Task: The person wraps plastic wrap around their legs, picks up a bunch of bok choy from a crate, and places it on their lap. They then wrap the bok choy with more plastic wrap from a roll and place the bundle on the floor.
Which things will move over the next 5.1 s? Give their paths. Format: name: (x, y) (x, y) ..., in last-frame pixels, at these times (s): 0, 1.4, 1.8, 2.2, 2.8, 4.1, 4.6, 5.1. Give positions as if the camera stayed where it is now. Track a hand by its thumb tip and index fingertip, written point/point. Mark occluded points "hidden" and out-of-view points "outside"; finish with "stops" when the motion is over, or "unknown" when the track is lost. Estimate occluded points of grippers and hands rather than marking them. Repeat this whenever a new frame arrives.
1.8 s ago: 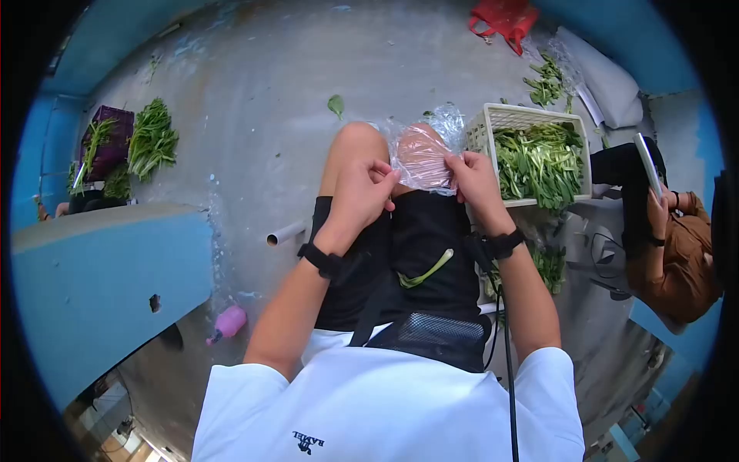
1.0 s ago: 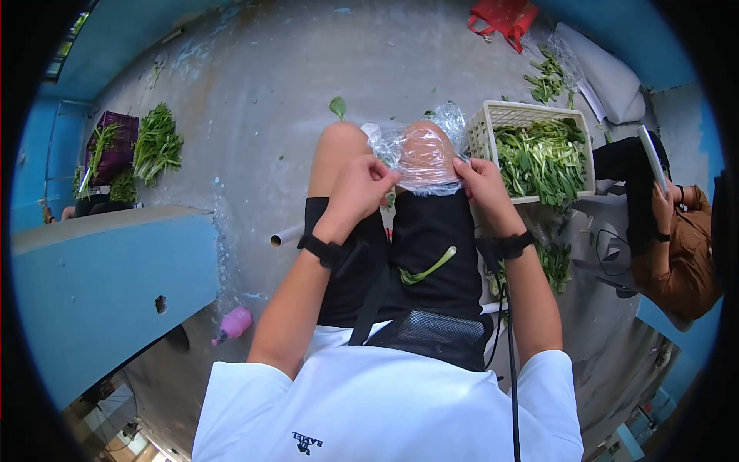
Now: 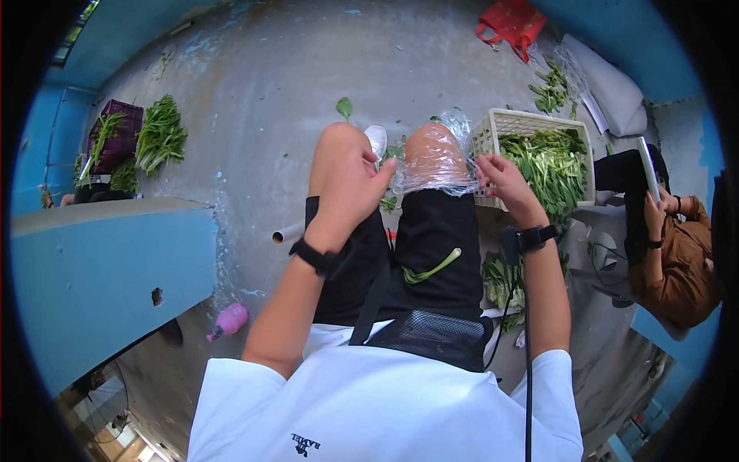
clear plastic wrap sheet: (434, 171) (387, 169) (396, 157) (386, 153) (395, 168) (396, 160) stops
left hand: (385, 154)/(367, 152) (354, 144)/(330, 120) (360, 158)/(346, 163) (354, 151)/(343, 155) (352, 142)/(338, 157) (348, 144)/(341, 165) (344, 144)/(340, 166) (370, 170)/(344, 135)
right hand: (477, 159)/(475, 167) (423, 127)/(442, 138) (436, 129)/(457, 117) (433, 173)/(435, 161) (456, 192)/(448, 187) (441, 178)/(443, 169) (459, 212)/(450, 205) (441, 189)/(448, 169)

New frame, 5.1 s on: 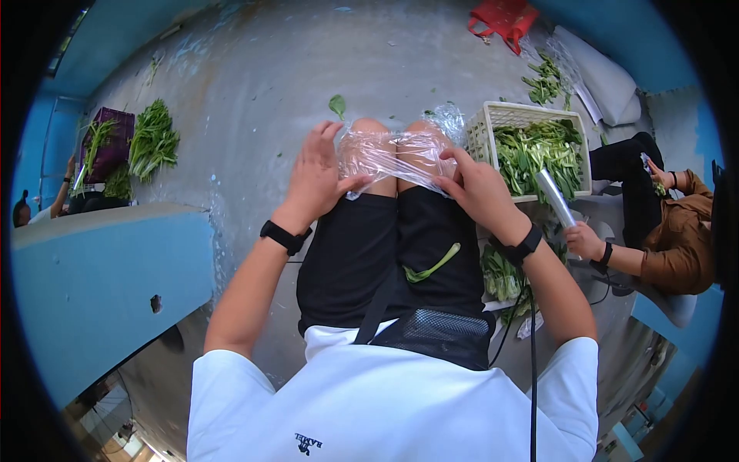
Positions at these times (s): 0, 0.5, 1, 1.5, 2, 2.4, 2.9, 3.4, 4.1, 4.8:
clear plastic wrap sheet: (396, 159) (399, 177) (396, 182) (394, 184) (393, 186) (389, 173) (391, 173) (389, 171) (381, 168) (388, 171)
left hand: (367, 167)/(339, 132) (368, 206)/(372, 145) (363, 215)/(349, 132) (364, 221)/(360, 146) (366, 226)/(367, 156) (362, 205)/(353, 135) (355, 213)/(369, 164) (360, 212)/(349, 138) (354, 214)/(344, 147) (357, 208)/(354, 144)
right hand: (439, 184)/(446, 163) (438, 209)/(439, 151) (440, 222)/(446, 134) (429, 221)/(420, 130) (435, 228)/(432, 129) (430, 210)/(427, 107) (432, 209)/(420, 105) (437, 212)/(421, 110) (423, 197)/(402, 96) (432, 203)/(421, 108)

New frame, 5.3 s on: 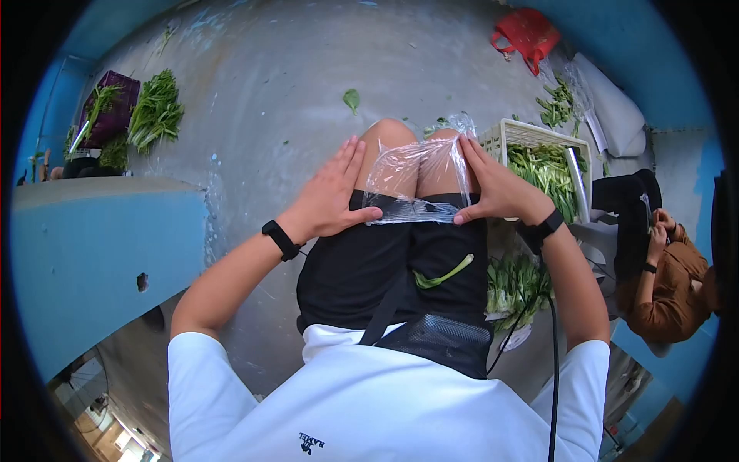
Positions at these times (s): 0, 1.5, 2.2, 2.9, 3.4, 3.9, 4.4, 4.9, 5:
clear plastic wrap sheet: (416, 180) (395, 177) (391, 175) (386, 170) (411, 164) (418, 162) (423, 170) stops
left hand: (380, 212)/(360, 143) (396, 153)/(392, 154) (350, 128)/(358, 138) (342, 137)/(349, 141) (340, 129)/(345, 137) (391, 157)/(364, 158) (384, 189)/(365, 175) (385, 200)/(392, 159) (386, 203)/(391, 159)
right hand: (458, 227)/(465, 135) (395, 140)/(399, 134) (398, 161)/(401, 151) (409, 143)/(420, 159) (465, 157)/(464, 163) (464, 163)/(470, 167) (475, 187)/(492, 169) (476, 279)/(477, 273) (476, 270)/(477, 264)

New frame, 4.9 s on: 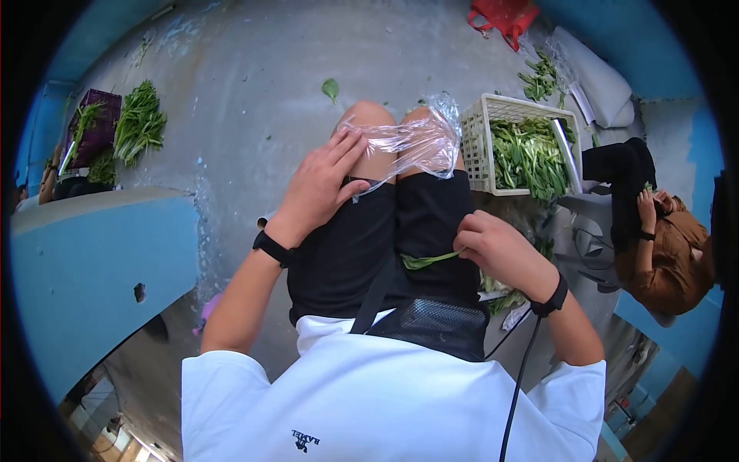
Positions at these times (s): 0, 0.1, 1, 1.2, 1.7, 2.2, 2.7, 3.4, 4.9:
clear plastic wrap sheet: (402, 146) (402, 146) (357, 136) (360, 147) (402, 158) (426, 159) (443, 149) (426, 126) (429, 146)
single bok choy stalk: (432, 259) (433, 255) (360, 197) stops
bunch of bok choy: hidden hidden hidden hidden hidden hidden hidden (535, 160) (578, 158)
left hand: (362, 182)/(366, 140) (363, 185)/(364, 140) (369, 191)/(362, 138) (366, 195)/(361, 140) (366, 194)/(366, 140) (370, 226)/(368, 133) (356, 170)/(356, 129) (352, 152)/(337, 125) (350, 163)/(354, 131)
right hand: (464, 256)/(464, 249) (462, 246)/(462, 239) (369, 120)/(351, 104) (398, 130)/(391, 125) (468, 198)/(449, 185) (476, 211)/(453, 192) (500, 193)/(498, 198) (525, 159)/(535, 154) (582, 147)/(572, 138)

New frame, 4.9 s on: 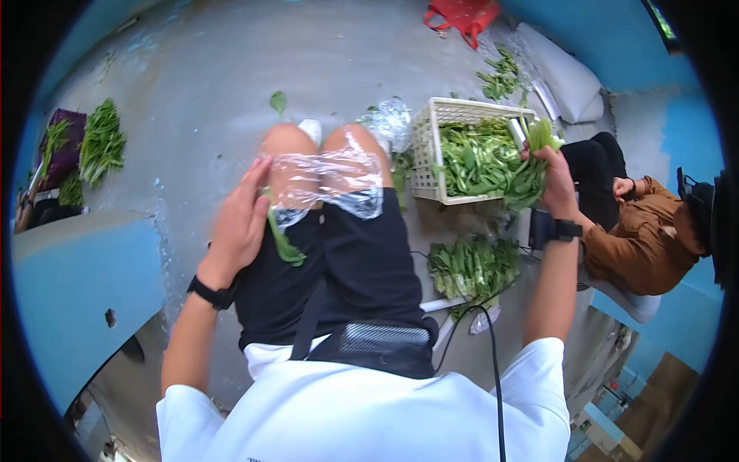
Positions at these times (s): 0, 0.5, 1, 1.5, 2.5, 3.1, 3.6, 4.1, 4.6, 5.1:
clear plastic wrap sheet: (323, 182) (275, 177) stops
bunch of bok choy: (532, 164) (334, 204) (327, 217) (343, 216) (373, 227) (364, 227) (348, 226) (347, 225) (351, 220) (328, 220)
left hand: (265, 195)/(269, 161) (241, 196)/(242, 172) (289, 227)/(291, 193) (299, 283)/(299, 234) (279, 300)/(275, 294) (284, 209)/(277, 217) (309, 218)/(310, 210) (303, 213)/(296, 192) (302, 198)/(285, 179) (283, 201)/(273, 183)
right hand: (536, 151)/(525, 142) (322, 189)/(302, 172) (320, 199)/(303, 185) (326, 215)/(316, 188) (357, 214)/(349, 186) (344, 226)/(343, 198) (326, 225)/(325, 195) (344, 212)/(329, 187) (344, 203)/(336, 179) (325, 203)/(304, 180)

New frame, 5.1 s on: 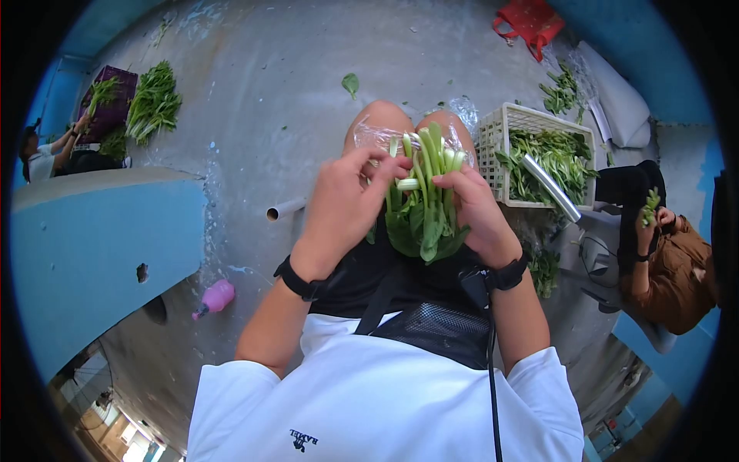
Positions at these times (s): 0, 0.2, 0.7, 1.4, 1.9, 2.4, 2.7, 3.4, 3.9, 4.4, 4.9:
bunch of bok choy: (427, 196) (419, 191) (419, 196) (419, 190) (417, 183) (423, 194) (415, 193) (422, 186) stops
left hand: (397, 169)/(384, 151) (403, 190)/(390, 174) (390, 195)/(386, 184) (381, 170)/(377, 170) (387, 174)/(378, 158) (403, 164)/(397, 159) (397, 165)/(392, 158) (366, 135)/(352, 140) (349, 120)/(345, 127) (366, 143)/(357, 156) (362, 140)/(360, 150)
right hand: (437, 177)/(416, 153) (426, 174)/(404, 149) (418, 187)/(409, 162) (412, 171)/(413, 155) (412, 159)/(414, 139) (418, 176)/(409, 158) (418, 170)/(413, 148) (457, 153)/(471, 151) (463, 130)/(468, 133) (433, 112)/(446, 111) (455, 100)/(471, 109)

